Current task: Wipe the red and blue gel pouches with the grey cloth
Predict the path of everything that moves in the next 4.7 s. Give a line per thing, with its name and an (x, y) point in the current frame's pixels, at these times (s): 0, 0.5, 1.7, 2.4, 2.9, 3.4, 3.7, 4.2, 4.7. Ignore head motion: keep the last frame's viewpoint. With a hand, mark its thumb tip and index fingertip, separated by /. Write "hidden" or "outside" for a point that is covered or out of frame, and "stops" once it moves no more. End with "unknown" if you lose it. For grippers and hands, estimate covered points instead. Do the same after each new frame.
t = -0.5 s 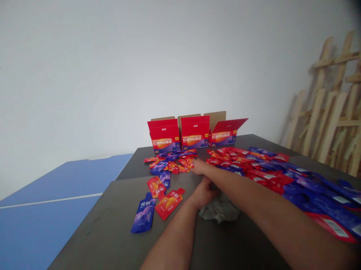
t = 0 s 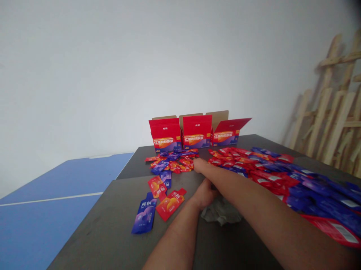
grey cloth: (221, 211) (223, 202) (215, 209) (217, 197) (215, 212) (217, 197) (216, 216) (215, 209) (215, 208)
red gel pouch: hidden (211, 164) (206, 180) (204, 179) (206, 181) (208, 187) (203, 180) (208, 185) (207, 185)
left hand: (224, 194)/(223, 177) (200, 169)/(209, 171) (206, 174)/(209, 169) (204, 176)/(207, 169) (206, 174)/(214, 176) (210, 177)/(216, 175) (201, 170)/(212, 172) (216, 184)/(217, 175) (215, 193)/(216, 172)
right hand: (192, 167)/(194, 164) (220, 164)/(218, 167) (212, 189)/(206, 184) (218, 174)/(218, 171) (210, 190)/(205, 184) (221, 169)/(222, 170) (210, 194)/(205, 187) (213, 179)/(211, 174) (213, 178)/(211, 174)

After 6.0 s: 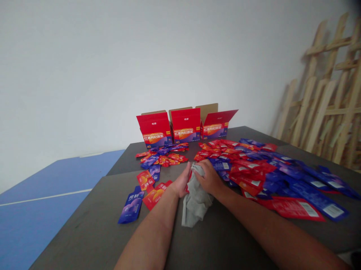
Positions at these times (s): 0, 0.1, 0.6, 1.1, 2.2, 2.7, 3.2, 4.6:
grey cloth: (196, 200) (197, 197) (199, 192) (197, 195) (198, 201) (200, 192) (195, 210) (196, 195)
red gel pouch: (188, 182) (188, 184) (189, 173) (182, 166) (189, 172) (191, 179) (188, 171) (191, 179)
left hand: (191, 164)/(206, 172) (195, 167)/(207, 173) (188, 164)/(197, 167) (179, 162)/(180, 161) (188, 162)/(194, 159) (195, 168)/(204, 170) (186, 160)/(199, 165) (194, 166)/(206, 171)
right hand: (196, 172)/(194, 166) (198, 167)/(198, 163) (205, 160)/(207, 159) (200, 164)/(201, 163) (195, 176)/(192, 173) (203, 162)/(204, 161) (191, 190)/(184, 185) (199, 166)/(199, 162)

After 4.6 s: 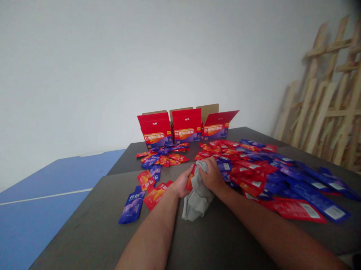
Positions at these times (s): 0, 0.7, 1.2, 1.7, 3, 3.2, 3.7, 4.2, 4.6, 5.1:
grey cloth: (197, 196) (194, 198) (193, 198) (193, 198) (193, 198) (193, 198) (198, 199) (201, 198) (205, 200) (205, 200)
red gel pouch: (191, 179) (184, 169) (191, 167) hidden hidden hidden hidden hidden hidden hidden
red gel pouch: (156, 196) (156, 196) (156, 196) (156, 196) (156, 196) (156, 196) (156, 196) (164, 192) (170, 190) (179, 181)
left hand: (195, 166)/(207, 172) (180, 163)/(189, 160) (185, 161)/(195, 160) (188, 161)/(190, 158) (198, 171)/(199, 162) (199, 171)/(199, 163) (199, 171)/(198, 162) (179, 182)/(180, 177) (169, 201)/(164, 181) (168, 175)/(179, 172)
right hand: (200, 167)/(200, 162) (196, 176)/(196, 163) (196, 174)/(189, 168) (230, 142)/(227, 140) (199, 171)/(195, 167) (198, 173)/(196, 167) (198, 174)/(196, 165) (198, 175)/(197, 165) (198, 175)/(196, 165) (195, 176)/(195, 165)

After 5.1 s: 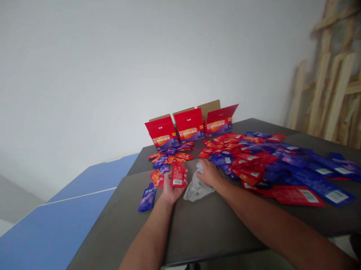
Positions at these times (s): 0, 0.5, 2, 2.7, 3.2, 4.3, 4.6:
grey cloth: (198, 187) (189, 207) (188, 201) (187, 205) (187, 206) (188, 206) (189, 203)
red gel pouch: (178, 175) (180, 173) (185, 178) (180, 175) (184, 182) (176, 173) (181, 177)
left hand: (174, 171)/(183, 168) (176, 169)/(187, 168) (183, 171)/(190, 176) (178, 169)/(186, 173) (187, 172)/(191, 175) (178, 169)/(182, 166) (183, 173)/(187, 168)
right hand: (199, 171)/(199, 161) (188, 196)/(181, 195) (190, 180)/(183, 175) (190, 185)/(182, 179) (191, 179)/(183, 172) (190, 191)/(183, 190) (191, 186)/(184, 185)

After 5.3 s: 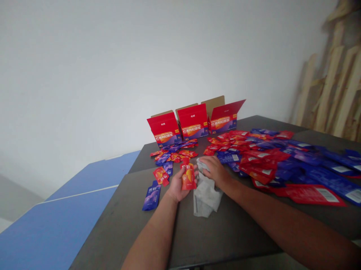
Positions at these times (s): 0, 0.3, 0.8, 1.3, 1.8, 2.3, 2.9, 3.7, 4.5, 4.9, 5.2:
grey cloth: (206, 194) (204, 210) (204, 205) (204, 202) (201, 211) (203, 200) (202, 207) (201, 201) (201, 201) (200, 208) (201, 205)
red gel pouch: (188, 175) (184, 173) (190, 180) (186, 177) (188, 179) (192, 180) (180, 175) hidden hidden (219, 164) (219, 164)
left hand: (186, 168)/(193, 167) (180, 165)/(192, 169) (189, 168)/(198, 175) (183, 166)/(193, 171) (190, 168)/(194, 177) (192, 168)/(195, 184) (172, 166)/(181, 166) (185, 165)/(191, 165) (193, 169)/(192, 164) (192, 170)/(190, 164) (175, 171)/(173, 167)
right hand: (203, 169)/(197, 162) (194, 192)/(187, 191) (196, 177)/(190, 171) (195, 177)/(191, 170) (191, 185)/(184, 180) (201, 167)/(197, 162) (193, 183)/(188, 171) (204, 167)/(200, 164) (210, 164)/(213, 165) (193, 180)/(195, 171) (194, 185)/(194, 171)

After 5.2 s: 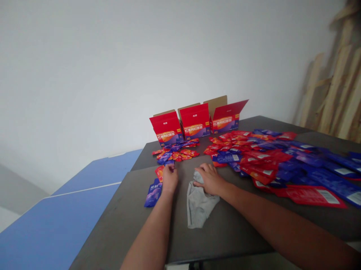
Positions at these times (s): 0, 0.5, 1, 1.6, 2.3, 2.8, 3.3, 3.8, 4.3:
grey cloth: (201, 203) (201, 202) (201, 202) (201, 198) (201, 202) (202, 206) (202, 196) (203, 189) (202, 205)
red gel pouch: (160, 173) (166, 170) (159, 159) (169, 172) (178, 167) (190, 173) (191, 178) (188, 174) (190, 179)
left hand: (177, 169)/(175, 166) (168, 176)/(162, 171) (154, 165)/(153, 164) (165, 169)/(167, 163) (172, 165)/(181, 162) (186, 167)/(195, 168) (192, 171)/(198, 168) (185, 167)/(194, 167) (190, 169)/(200, 173)
right hand: (195, 183)/(195, 170) (195, 183)/(195, 170) (197, 181)/(195, 169) (199, 179)/(198, 166) (198, 179)/(192, 171) (197, 183)/(189, 178) (201, 170)/(199, 164) (203, 166)/(203, 159) (197, 178)/(190, 172)

